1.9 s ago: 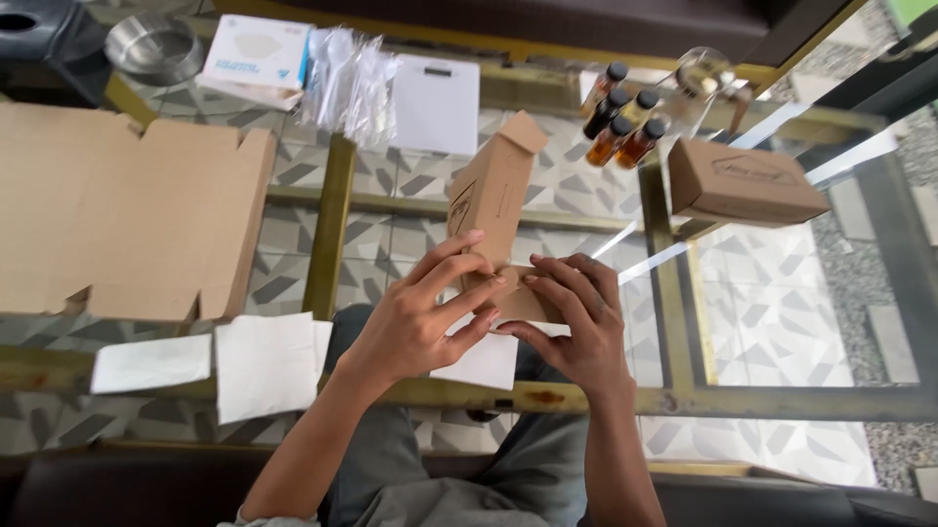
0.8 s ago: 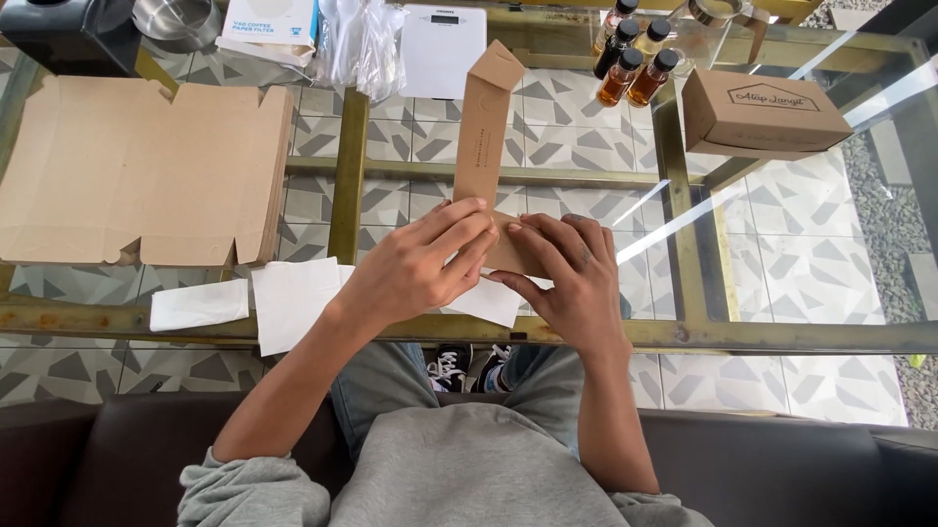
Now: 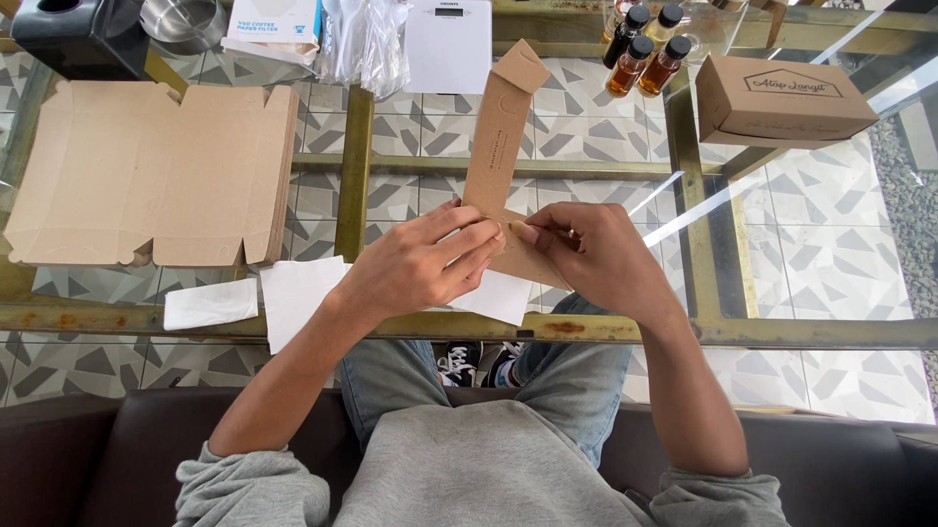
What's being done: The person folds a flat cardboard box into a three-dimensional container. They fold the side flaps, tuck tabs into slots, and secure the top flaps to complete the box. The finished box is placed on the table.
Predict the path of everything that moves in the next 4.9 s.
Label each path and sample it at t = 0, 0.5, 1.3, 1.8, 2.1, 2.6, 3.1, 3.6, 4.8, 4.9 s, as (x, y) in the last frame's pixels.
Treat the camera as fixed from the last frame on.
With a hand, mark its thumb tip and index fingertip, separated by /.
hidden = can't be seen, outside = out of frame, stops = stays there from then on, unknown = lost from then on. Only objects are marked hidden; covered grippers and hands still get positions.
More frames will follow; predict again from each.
left hand: (486, 255)/(496, 243) (490, 266)/(493, 256) (490, 262)/(504, 246) (489, 261)/(504, 250) (487, 265)/(502, 255) (490, 262)/(506, 251) (492, 264)/(503, 227) (502, 266)/(498, 229) (504, 257)/(470, 187) (503, 256)/(470, 190)

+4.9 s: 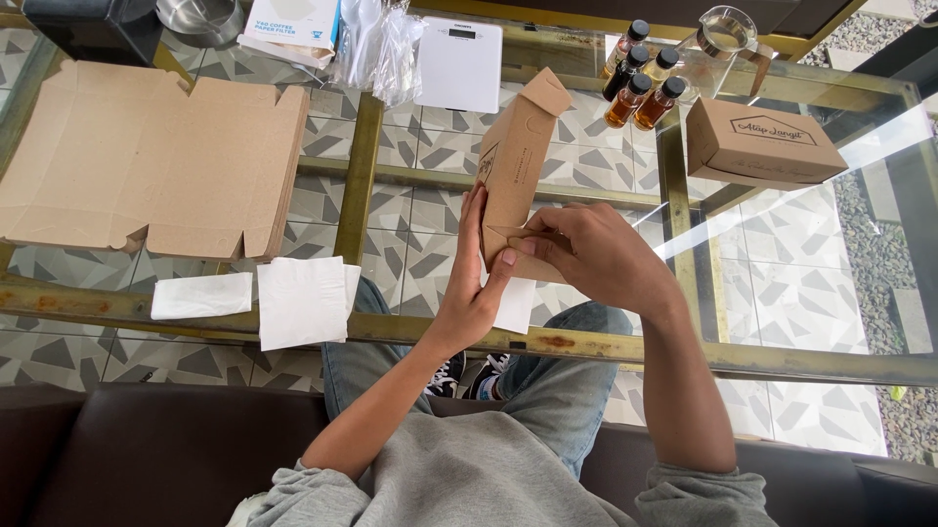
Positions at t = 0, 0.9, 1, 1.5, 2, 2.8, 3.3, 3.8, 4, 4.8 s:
left hand: (513, 250)/(485, 186) (513, 252)/(476, 197) (512, 253)/(476, 203) (514, 249)/(485, 222) (516, 247)/(490, 228) (518, 246)/(488, 223) (515, 250)/(494, 230) (512, 248)/(491, 228) (513, 249)/(492, 229) (472, 264)/(467, 243)
right hand: (532, 240)/(525, 248) (545, 222)/(523, 226) (543, 222)/(520, 227) (539, 220)/(518, 226) (539, 223)/(516, 228) (533, 232)/(514, 228) (537, 229)/(515, 227) (534, 230)/(514, 229) (537, 233)/(515, 229) (533, 258)/(527, 229)

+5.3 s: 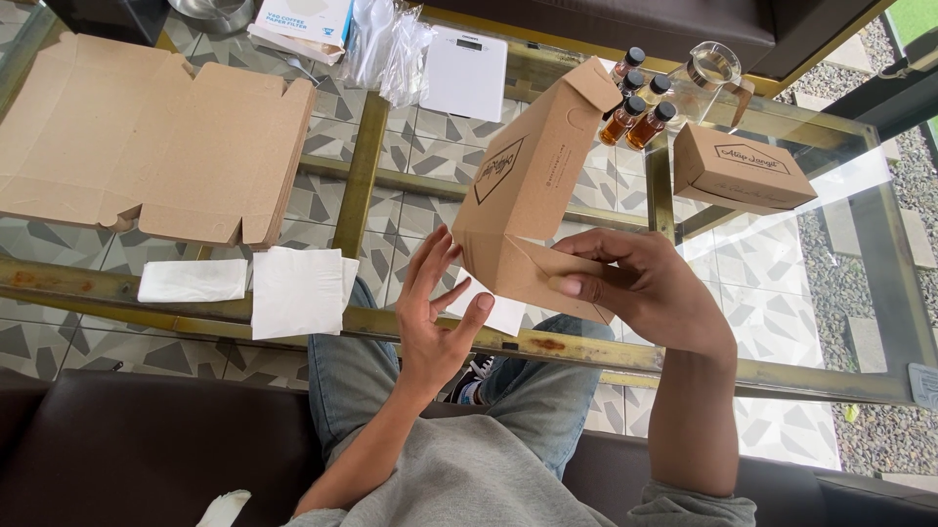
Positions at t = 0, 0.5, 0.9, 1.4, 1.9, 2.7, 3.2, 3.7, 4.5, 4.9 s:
partly folded brown cardboard box: (525, 202) (538, 222) (537, 232) (505, 220) (524, 218) (508, 256) (500, 307) (494, 252) (503, 244) (467, 214)
left hand: (490, 296)/(452, 233) (482, 294)/(446, 235) (441, 287)/(459, 259) (445, 308)/(384, 223) (463, 332)/(434, 254) (350, 299)/(377, 244) (449, 313)/(475, 305) (486, 309)/(437, 263) (412, 291)/(408, 253) (374, 246)/(351, 198)
right hand: (563, 289)/(549, 261) (579, 284)/(559, 270) (615, 272)/(604, 252) (609, 286)/(586, 280) (633, 283)/(554, 255) (603, 264)/(576, 249) (578, 245)/(560, 217) (561, 340)/(577, 265) (616, 236)/(618, 225) (571, 238)/(568, 233)

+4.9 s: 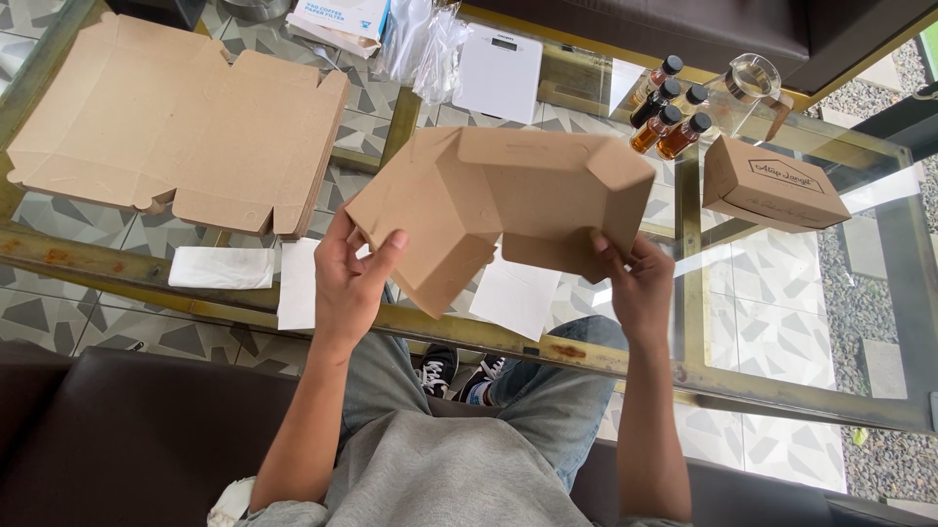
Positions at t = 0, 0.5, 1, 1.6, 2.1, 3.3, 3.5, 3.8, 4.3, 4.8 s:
partly folded brown cardboard box: (495, 208) (493, 227) (491, 229) (489, 223) (486, 223) stops
left hand: (403, 235)/(382, 186) (441, 269)/(402, 199) (450, 326)/(414, 295) (542, 241)/(540, 250) (553, 241)/(550, 245) (554, 228)/(556, 248) (558, 237)/(554, 256) (553, 239)/(551, 263) (551, 217)/(559, 247) (564, 232)/(566, 260)
right hand: (596, 238)/(593, 233) (581, 272)/(596, 246) (595, 282)/(605, 268) (596, 285)/(594, 269) (601, 286)/(599, 272) (612, 284)/(592, 278) (604, 289)/(583, 277) (591, 290)/(573, 273) stops

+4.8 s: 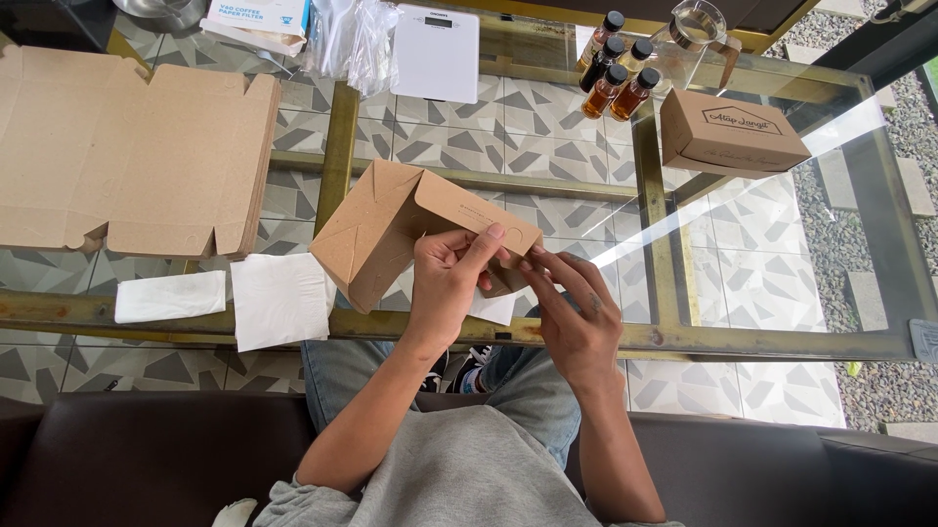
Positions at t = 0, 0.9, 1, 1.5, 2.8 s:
partly folded brown cardboard box: (416, 222) (415, 229) (415, 231) (418, 239) (431, 208)
left hand: (503, 226)/(512, 254) (508, 229)/(499, 249) (513, 231)/(506, 237) (521, 239)/(513, 238) (529, 280)/(516, 297)
right hand: (545, 277)/(520, 266) (535, 270)/(538, 256) (531, 269)/(536, 256) (520, 269)/(549, 223) (516, 305)/(549, 278)

